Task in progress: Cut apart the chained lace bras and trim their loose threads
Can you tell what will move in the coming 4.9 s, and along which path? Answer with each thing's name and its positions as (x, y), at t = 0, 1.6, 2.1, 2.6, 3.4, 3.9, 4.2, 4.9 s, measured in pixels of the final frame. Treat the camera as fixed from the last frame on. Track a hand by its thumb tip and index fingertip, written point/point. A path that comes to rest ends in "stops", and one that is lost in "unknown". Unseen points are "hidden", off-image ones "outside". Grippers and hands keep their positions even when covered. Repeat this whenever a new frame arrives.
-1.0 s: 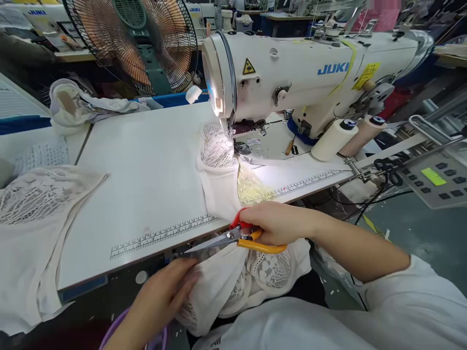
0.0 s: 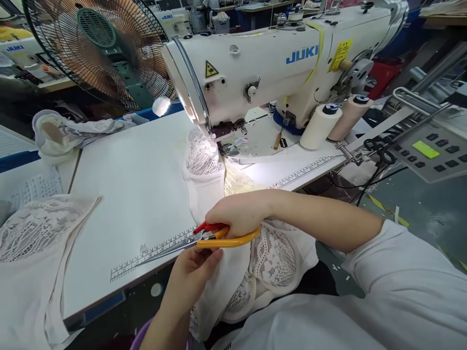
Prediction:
orange and red scissors: (206, 238) (249, 267) (248, 256) (312, 226) (277, 268) (286, 256) (293, 248) (295, 241)
white lace bra piece: (223, 282) (216, 295) (238, 293) (248, 283) (241, 296) (256, 294) (276, 291) (272, 292)
left hand: (225, 250)/(222, 248) (207, 255)/(204, 268) (235, 264)/(232, 261) (221, 274)/(227, 279) (204, 292)/(214, 288) (246, 267)/(249, 245) (269, 260)/(279, 239) (266, 255)/(276, 266)
right hand: (224, 240)/(228, 232) (243, 290)/(259, 275) (243, 271)/(244, 260) (299, 229)/(298, 222) (288, 270)/(291, 268) unknown

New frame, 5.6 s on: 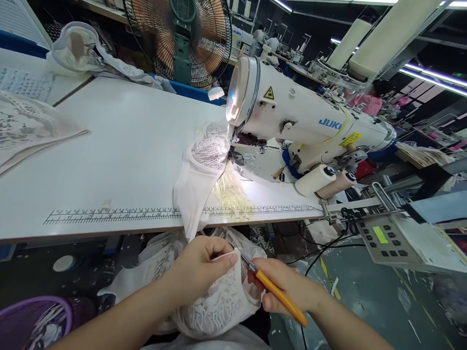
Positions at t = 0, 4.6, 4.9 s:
orange and red scissors: (264, 279) (175, 327) (206, 235)
white lace bra piece: (217, 301) hidden (239, 285)
white lace bra piece: (200, 175) (145, 305) (133, 316)
right hand: (259, 308)/(264, 288) (192, 314)/(192, 310) (214, 240)/(211, 235)

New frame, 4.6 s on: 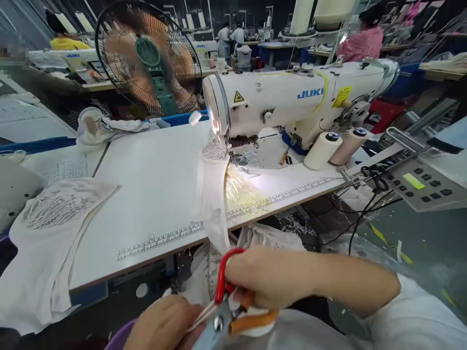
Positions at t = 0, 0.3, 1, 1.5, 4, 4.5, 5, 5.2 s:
orange and red scissors: (228, 311) (232, 235) (210, 243) (207, 238) hidden (257, 269) (279, 279) (292, 279)
white lace bra piece: (204, 301) (199, 310) (220, 285) (221, 279) (247, 282) (243, 293) (226, 298) (236, 303)
right hand: (239, 299)/(237, 296) (240, 237)/(236, 233) (223, 248)/(226, 241) (222, 240)/(224, 238) unknown

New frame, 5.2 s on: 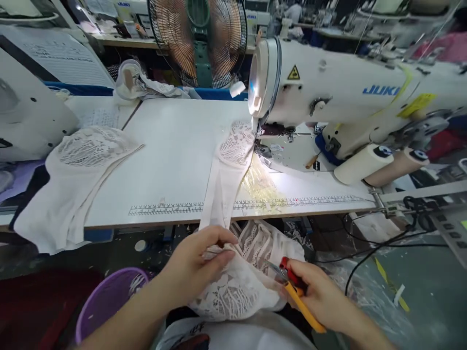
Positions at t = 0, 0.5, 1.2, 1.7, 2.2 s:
orange and red scissors: (290, 286) (297, 249) (297, 257) (294, 265) (293, 268)
white lace bra piece: (230, 290) (258, 283) (253, 285) (246, 286) (244, 286)
left hand: (227, 250)/(234, 246) (267, 249)/(275, 226) (267, 244)/(249, 258) (266, 246)/(246, 254) (265, 246)/(246, 254)
right hand: (278, 289)/(292, 290) (272, 252)/(278, 245) (307, 285)/(284, 266) (300, 291)/(294, 275) (280, 280)/(298, 276)

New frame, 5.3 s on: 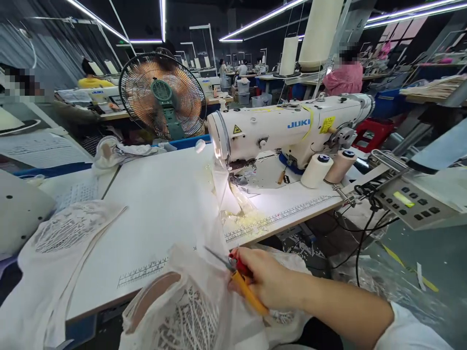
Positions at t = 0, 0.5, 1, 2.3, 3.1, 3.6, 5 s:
orange and red scissors: (237, 273) (230, 274) (223, 275) (207, 263) (247, 303) (235, 305) (236, 293)
white lace bra piece: (182, 311) (270, 292) (270, 292) (270, 292) hidden hidden hidden
white lace bra piece: (213, 228) (206, 278) outside (219, 311) (203, 322) (198, 333) (196, 335)

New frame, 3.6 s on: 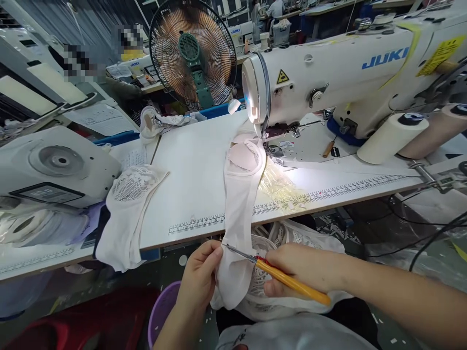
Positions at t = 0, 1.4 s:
orange and red scissors: (266, 267) (268, 258)
left hand: (226, 246)/(224, 256) (226, 259)/(225, 258)
right hand: (263, 294)/(282, 286) (256, 280)/(273, 269)

